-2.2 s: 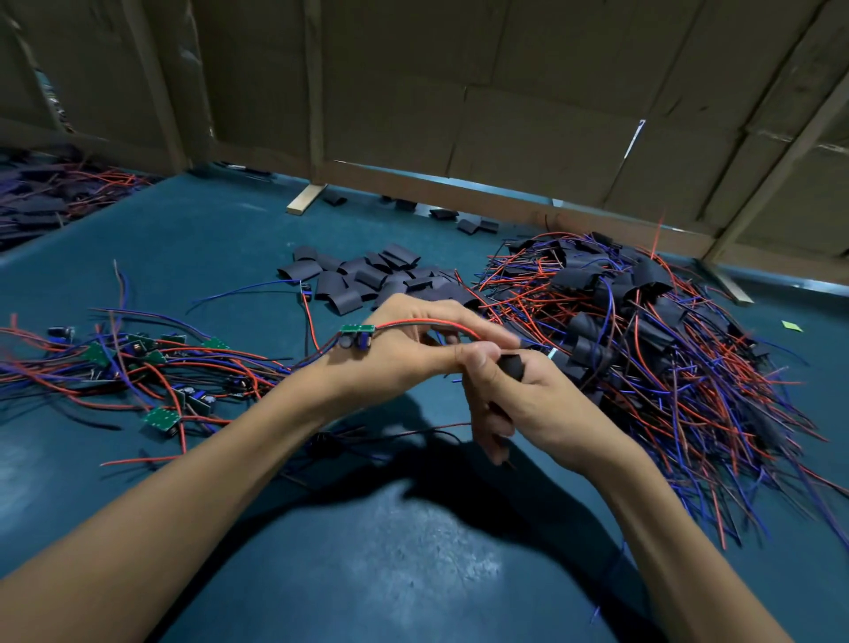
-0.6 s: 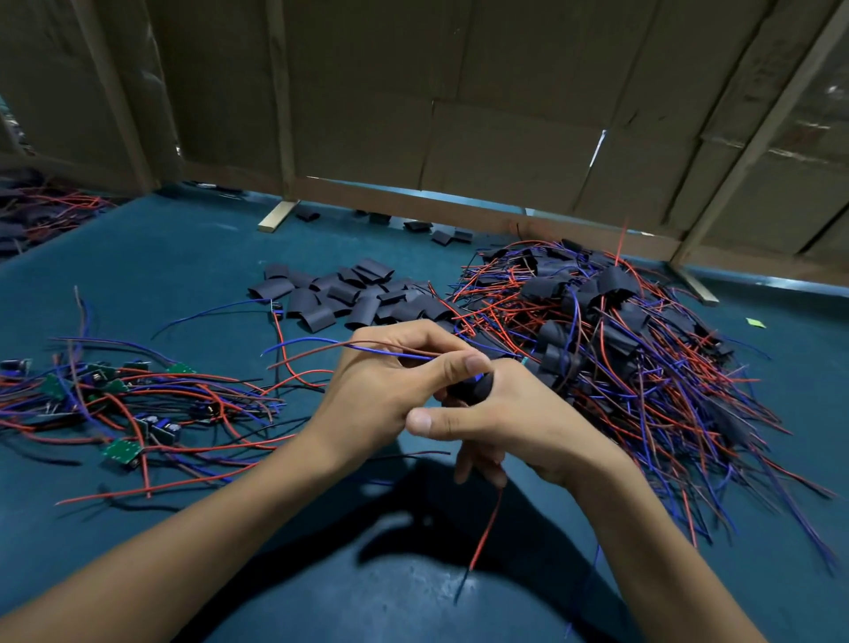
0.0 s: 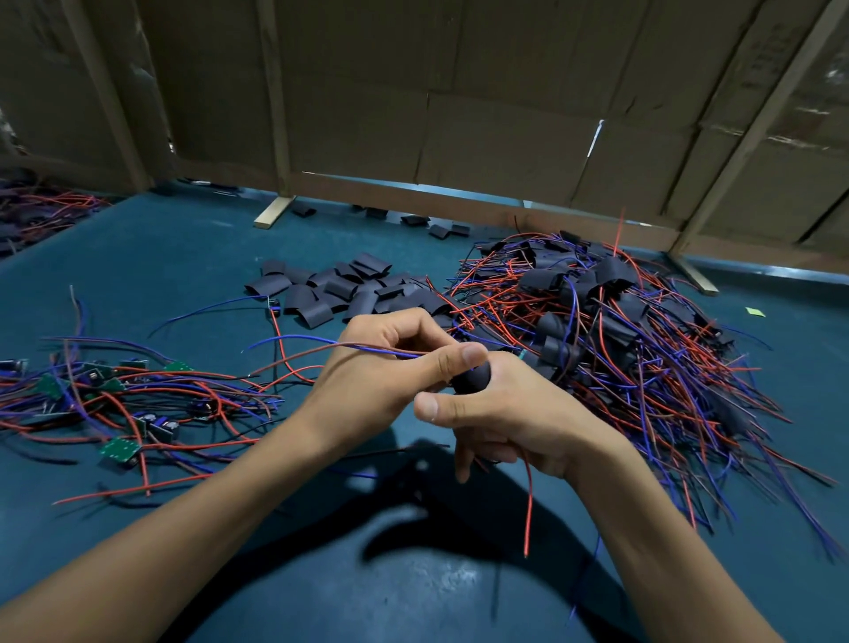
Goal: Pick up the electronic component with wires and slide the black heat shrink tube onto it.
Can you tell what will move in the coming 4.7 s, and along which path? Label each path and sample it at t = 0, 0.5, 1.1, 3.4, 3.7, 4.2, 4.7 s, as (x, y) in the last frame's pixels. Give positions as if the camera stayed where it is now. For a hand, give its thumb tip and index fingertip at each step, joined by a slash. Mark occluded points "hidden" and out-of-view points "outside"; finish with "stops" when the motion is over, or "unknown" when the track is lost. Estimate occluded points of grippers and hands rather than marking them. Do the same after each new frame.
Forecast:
black heat shrink tube: (471, 377) (471, 383) (468, 386) hidden hidden hidden (622, 330)
small circuit board with wires: hidden hidden hidden (284, 463) (284, 463) (284, 463) (338, 452)
left hand: (476, 349)/(453, 365) (477, 365)/(473, 366) (465, 357)/(470, 353) (447, 378)/(487, 322) (336, 344)/(323, 308) (332, 326)/(326, 317) (322, 316)/(339, 298)
right hand: (411, 409)/(407, 405) (402, 422)/(429, 374) (406, 415)/(426, 319) (460, 315)/(459, 315) (770, 253)/(726, 261) (605, 269)/(666, 230) (399, 443)/(412, 440)

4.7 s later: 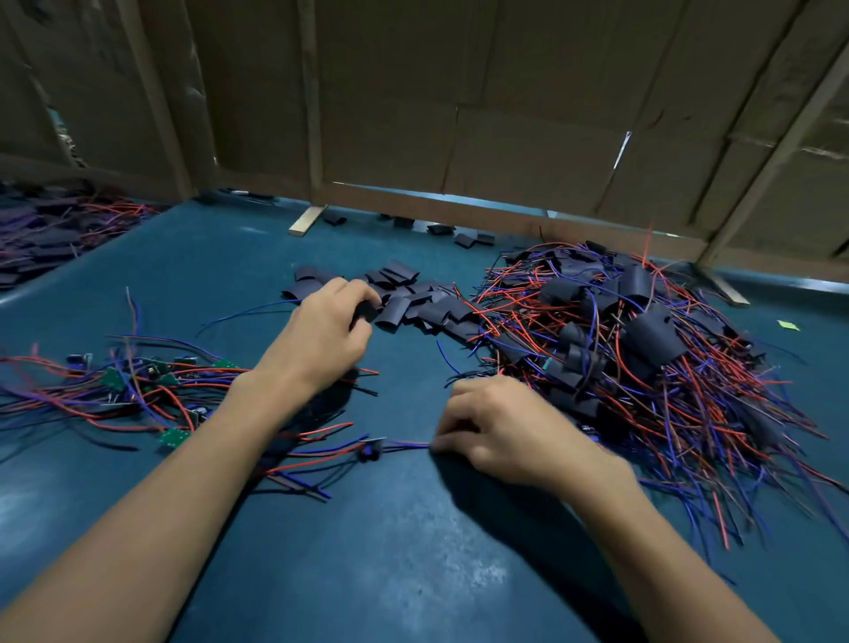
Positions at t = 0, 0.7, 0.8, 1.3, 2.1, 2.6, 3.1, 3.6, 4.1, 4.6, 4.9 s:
small circuit board with wires: (369, 451) hidden hidden hidden (575, 433) (530, 374) (501, 422) (532, 422) (537, 424) (530, 441) (524, 434)
black heat shrink tube: (365, 310) (387, 380) (386, 380) hidden hidden hidden hidden (428, 349) (432, 354) (435, 363) hidden
left hand: (357, 319)/(373, 303) (370, 366)/(401, 376) (369, 366)/(402, 376) (366, 384)/(413, 391) (416, 352)/(432, 294) (470, 323)/(492, 325) (474, 332)/(473, 337) (480, 368)/(470, 274) (480, 371)/(474, 289) (465, 374)/(467, 315) (455, 349)/(481, 299)
right hand: (430, 442)/(441, 440) (462, 425)/(428, 408) (448, 448)/(420, 430) (475, 416)/(458, 413) (509, 368)/(507, 380) (517, 320)/(502, 337) (472, 351)/(456, 365) (483, 346)/(477, 378) (483, 362)/(485, 391) (469, 377)/(485, 412) (456, 365)/(461, 373)

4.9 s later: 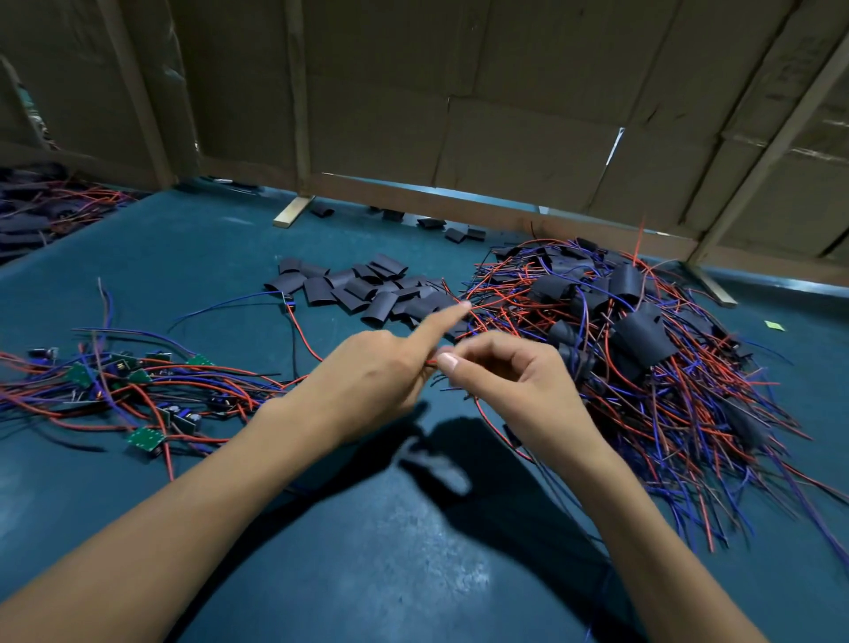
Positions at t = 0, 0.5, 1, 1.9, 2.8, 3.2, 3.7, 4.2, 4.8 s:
small circuit board with wires: (512, 435) (500, 389) (439, 363) (439, 361) hidden hidden hidden hidden hidden
black heat shrink tube: hidden hidden hidden (421, 365) (623, 336) (607, 346) (586, 359) stops
left hand: (442, 347)/(470, 296) (394, 332)/(401, 290) (429, 345)/(454, 287) (464, 402)/(464, 273) (337, 350)/(311, 330) (331, 371)/(354, 369) (434, 343)/(437, 326) (416, 280)/(424, 263) (393, 475)/(398, 427)
right hand: (442, 364)/(448, 373) (469, 362)/(472, 361) (428, 384)/(430, 348) (456, 352)/(448, 353) (647, 308)/(655, 277) (527, 333)/(515, 288) (441, 366)/(445, 328) (427, 383)/(411, 379) (528, 359)/(549, 285)

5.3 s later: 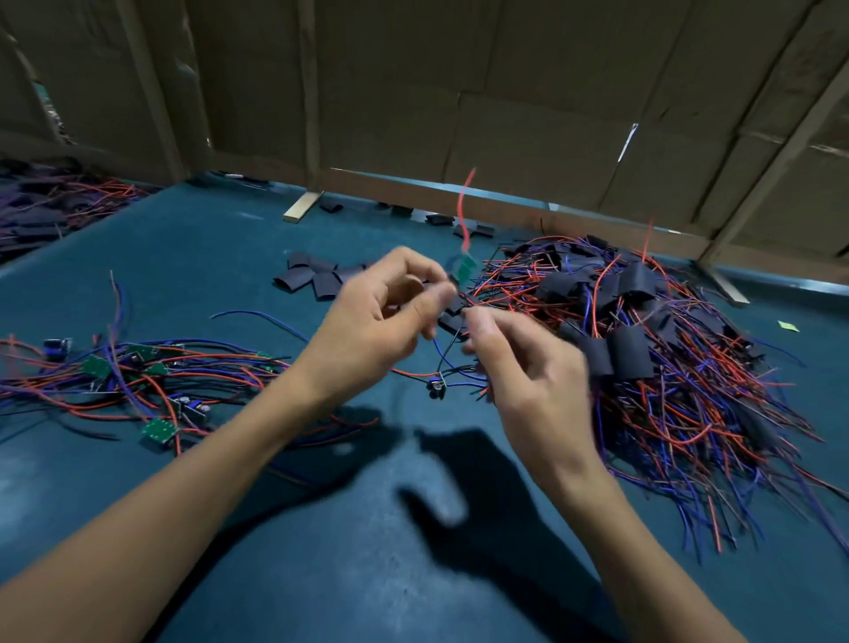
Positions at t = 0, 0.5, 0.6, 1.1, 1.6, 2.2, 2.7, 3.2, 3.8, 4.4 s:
small circuit board with wires: (463, 268) (528, 357) (523, 350) hidden hidden (505, 426) (504, 428) (504, 430) (449, 350) (450, 344)
black heat shrink tube: hidden hidden (397, 297) (441, 316) (427, 295) (421, 293) (430, 298) (452, 308) (428, 301) (433, 324)
left hand: (448, 293)/(447, 296) (407, 312)/(382, 293) (404, 315)/(381, 303) (448, 322)/(461, 302) (436, 298)/(436, 266) (407, 281)/(432, 278) (429, 291)/(443, 278) (475, 328)/(463, 284) (452, 326)/(448, 301) (439, 291)/(455, 317)
right hand: (475, 321)/(463, 334) (540, 288)/(505, 324) (530, 295)/(501, 334) (497, 315)/(466, 323) (461, 358)/(448, 384) (468, 344)/(447, 378) (461, 346)/(446, 369) (473, 345)/(472, 379) (455, 347)/(462, 333) (454, 353)/(455, 332)

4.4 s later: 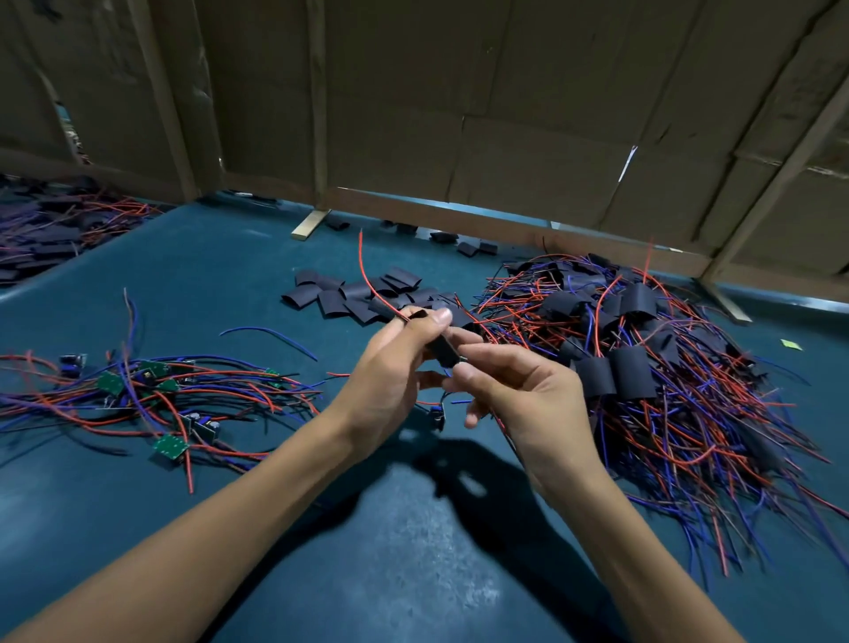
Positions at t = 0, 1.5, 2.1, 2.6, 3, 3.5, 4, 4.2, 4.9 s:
black heat shrink tube: (439, 345) (439, 358) (445, 364) (687, 236) hidden hidden hidden hidden hidden
small circuit board with red and black wires: (436, 416) (436, 416) (436, 416) (436, 416) (436, 416) hidden hidden hidden (489, 381)
left hand: (445, 313)/(460, 338) (435, 340)/(471, 359) (443, 337)/(487, 361) (415, 315)/(433, 323) (400, 375)/(404, 351) (408, 345)/(413, 305) (408, 334)/(405, 299) (427, 341)/(434, 305) (394, 364)/(416, 347)
right hand: (459, 372)/(460, 352) (475, 360)/(482, 358) (447, 372)/(471, 346) (709, 256)/(723, 242) (606, 283)/(625, 265) (479, 400)/(461, 380) (481, 433)/(462, 428) (474, 448)/(460, 449) (501, 385)/(488, 378)

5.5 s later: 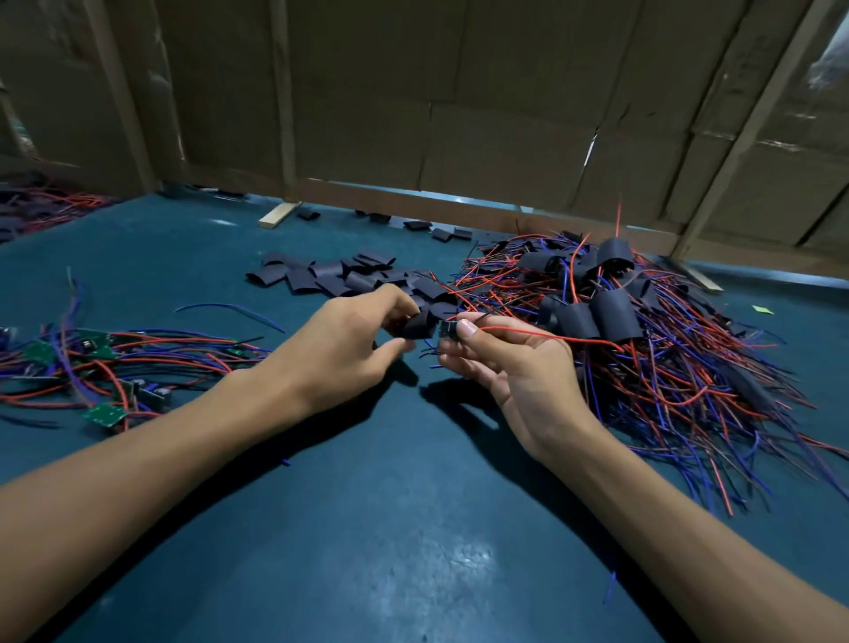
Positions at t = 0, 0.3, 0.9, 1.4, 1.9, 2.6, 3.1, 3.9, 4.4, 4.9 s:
black heat shrink tube: (414, 322) (420, 341) (436, 334) (490, 277) hidden hidden hidden hidden hidden hidden
small circuit board with wires: hidden hidden hidden hidden hidden hidden hidden (371, 357) (449, 374) hidden
left hand: (408, 342)/(410, 316) (413, 358)/(422, 332) (431, 349)/(430, 322) (430, 332)/(432, 281) (297, 390)/(320, 366) (447, 318)/(454, 288) (378, 355)/(381, 348) (382, 265)/(387, 290) (394, 291)/(395, 265) (414, 319)/(395, 300)
right hand: (459, 331)/(457, 328) (453, 336)/(449, 339) (462, 320)/(446, 337) (508, 278)/(505, 282) (682, 257)/(665, 288) (410, 368)/(411, 377) (482, 320)/(480, 332) (403, 361)/(401, 302) (456, 390)/(438, 374) (425, 425)/(404, 388)

